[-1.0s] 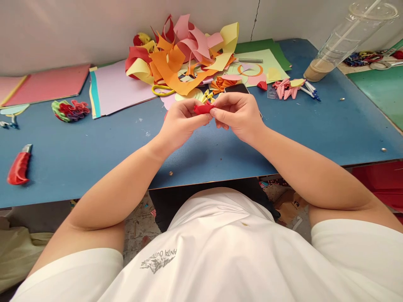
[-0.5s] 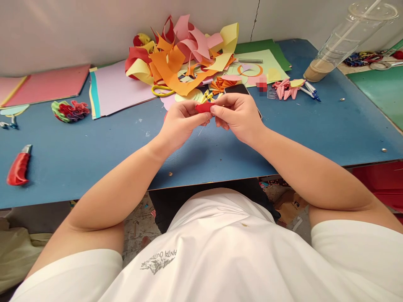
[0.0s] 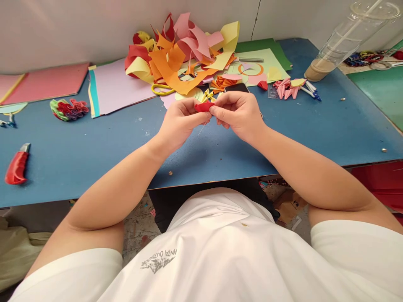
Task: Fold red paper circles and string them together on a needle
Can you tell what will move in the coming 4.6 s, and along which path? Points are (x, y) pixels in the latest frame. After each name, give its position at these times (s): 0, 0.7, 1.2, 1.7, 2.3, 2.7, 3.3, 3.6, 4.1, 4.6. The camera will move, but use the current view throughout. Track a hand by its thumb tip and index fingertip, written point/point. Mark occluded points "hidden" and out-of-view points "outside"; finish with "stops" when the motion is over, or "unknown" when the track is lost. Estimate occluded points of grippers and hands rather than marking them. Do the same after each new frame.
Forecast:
left hand: (217, 118)/(204, 116) (216, 117)/(209, 115) (221, 116)/(207, 116) (222, 117)/(208, 117) (227, 120)/(211, 121) (227, 118)/(212, 121) (218, 117)/(210, 115) (218, 117)/(210, 117) stops
right hand: (201, 110)/(213, 112) (202, 109)/(213, 112) (200, 109)/(216, 114) (202, 111)/(222, 114) (203, 116)/(225, 117) (203, 115)/(223, 115) (199, 109)/(211, 113) (199, 111)/(211, 114) (199, 112)/(213, 115) (200, 112)/(209, 113)

